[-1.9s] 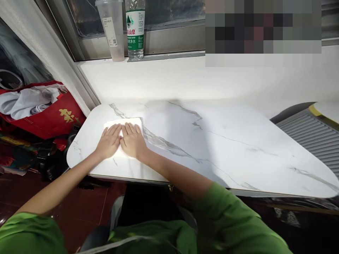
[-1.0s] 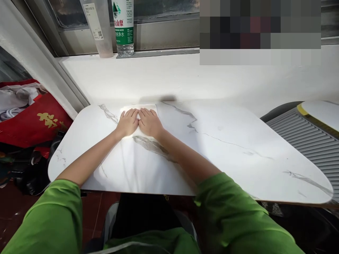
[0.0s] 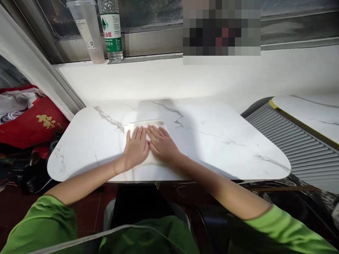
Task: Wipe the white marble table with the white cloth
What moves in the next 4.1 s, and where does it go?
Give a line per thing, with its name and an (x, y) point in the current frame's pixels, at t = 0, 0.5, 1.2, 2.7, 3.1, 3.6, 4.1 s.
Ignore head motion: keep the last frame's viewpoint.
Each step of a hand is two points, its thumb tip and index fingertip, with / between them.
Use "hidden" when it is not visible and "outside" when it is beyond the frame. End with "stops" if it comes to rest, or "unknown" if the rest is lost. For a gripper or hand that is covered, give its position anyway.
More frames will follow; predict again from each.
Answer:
white cloth: (147, 143) (155, 138) (153, 108) (172, 111) (170, 107) (179, 130) (215, 153)
left hand: (146, 140)/(145, 129) (154, 136)/(154, 126) (152, 105)/(153, 99) (170, 108)/(170, 102) (169, 104)/(169, 98) (182, 127)/(178, 117) (222, 154)/(212, 137)
right hand: (150, 141)/(146, 130) (158, 135)/(153, 126) (156, 105)/(152, 99) (174, 109)/(169, 103) (173, 104)/(168, 99) (185, 127)/(177, 119) (223, 152)/(209, 136)

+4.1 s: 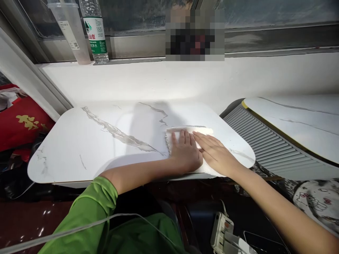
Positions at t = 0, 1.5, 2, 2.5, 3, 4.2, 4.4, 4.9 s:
white cloth: (194, 150) (172, 128) (160, 144) (150, 110) (149, 113) (131, 116) (131, 109) (130, 116)
left hand: (198, 149)/(191, 135) (173, 125)/(172, 117) (160, 141)/(159, 130) (148, 107)/(149, 102) (148, 111)/(149, 104) (129, 114)/(131, 108) (128, 109)/(130, 103) (128, 114)/(130, 108)
right hand: (200, 148)/(189, 134) (176, 126)/(171, 117) (165, 141)/(159, 130) (152, 107)/(149, 102) (151, 111)/(149, 105) (132, 114)/(131, 108) (132, 108)/(130, 103) (131, 114)/(130, 108)

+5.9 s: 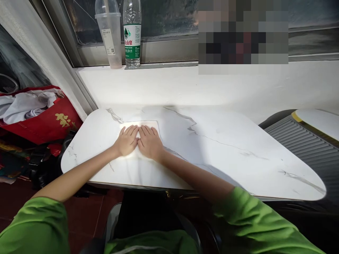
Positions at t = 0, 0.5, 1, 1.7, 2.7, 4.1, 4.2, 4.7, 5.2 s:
white cloth: (138, 139) (138, 114) (138, 118) (114, 158) (121, 114) (106, 138) (109, 131) (120, 115) (123, 123)
left hand: (136, 138)/(139, 128) (136, 113)/(139, 107) (136, 117)/(138, 110) (111, 157)/(115, 144) (120, 111)/(123, 106) (103, 136)/(107, 127) (108, 129)/(111, 121) (118, 113)/(122, 107) (121, 121)/(123, 115)
right hand: (140, 138)/(139, 128) (139, 112)/(139, 107) (139, 116)/(139, 110) (113, 160)/(115, 143) (121, 111)/(123, 107) (104, 137)/(107, 127) (109, 129)/(111, 121) (120, 112)/(120, 108) (124, 122)/(123, 115)

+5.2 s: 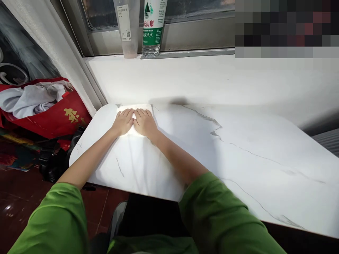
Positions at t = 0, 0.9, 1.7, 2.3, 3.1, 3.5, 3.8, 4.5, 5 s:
white cloth: (133, 121) (159, 135) (163, 114) (193, 171) (185, 111) (184, 110) (187, 124) (248, 187) (215, 123)
left hand: (132, 118)/(134, 111) (159, 133)/(160, 123) (161, 112)/(163, 105) (197, 170)/(198, 151) (184, 109)/(186, 103) (184, 107)/(187, 101) (188, 122)/(188, 113) (259, 190)/(246, 163) (219, 120)/(215, 111)
right hand: (136, 119)/(134, 111) (163, 134)/(158, 123) (166, 112)/(162, 105) (200, 171)/(190, 151) (189, 110)/(184, 103) (189, 108)/(184, 101) (193, 124)/(187, 114) (263, 190)/(246, 165) (222, 122)/(212, 112)

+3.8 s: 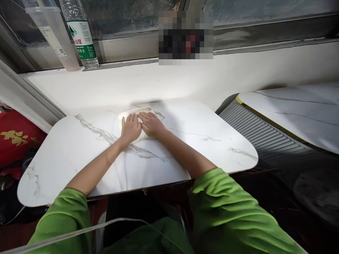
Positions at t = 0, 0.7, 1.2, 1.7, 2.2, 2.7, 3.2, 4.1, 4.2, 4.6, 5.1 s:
white cloth: (138, 123) (179, 161) (159, 118) (155, 112) (168, 143) (194, 149) (179, 117) (171, 129) (171, 139) (165, 156) (150, 119)
left hand: (137, 122)/(137, 115) (184, 161)/(176, 144) (159, 116)/(157, 109) (155, 108)/(154, 103) (170, 139)/(165, 128) (197, 148)/(188, 132) (182, 114)/(178, 107) (174, 127)/(171, 117) (174, 137)/(170, 126) (168, 154)/(164, 139) (149, 116)/(149, 109)
right hand: (142, 123)/(138, 115) (186, 160)/(176, 145) (162, 117)/(155, 111) (158, 109)/(154, 104) (173, 140)/(164, 129) (199, 144)/(186, 132) (184, 114)/(177, 107) (177, 126)/(171, 118) (177, 136)/(170, 126) (171, 152)/(164, 140) (153, 116)/(148, 111)

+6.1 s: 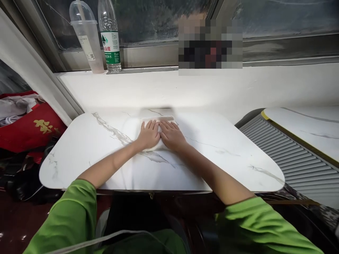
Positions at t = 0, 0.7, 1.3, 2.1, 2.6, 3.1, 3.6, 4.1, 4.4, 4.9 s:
white cloth: (158, 133) (145, 151) (140, 117) (137, 138) (130, 164) (121, 127) (120, 119) (107, 144) (90, 166) (90, 136)
left hand: (158, 133)/(158, 123) (144, 146)/(146, 137) (138, 115)/(140, 110) (135, 136)/(137, 128) (129, 160)/(130, 148) (119, 125)/(122, 119) (118, 117)/(121, 112) (106, 142)/(109, 134) (87, 162)/(92, 150) (88, 135)/(92, 127)
right hand: (162, 132)/(158, 124) (148, 148)/(145, 138) (141, 116)/(140, 111) (139, 138)/(138, 129) (133, 161)/(130, 149) (121, 125)/(120, 120) (121, 117)/(120, 112) (108, 143)/(108, 133) (90, 163)/(91, 150) (89, 135)/(91, 128)

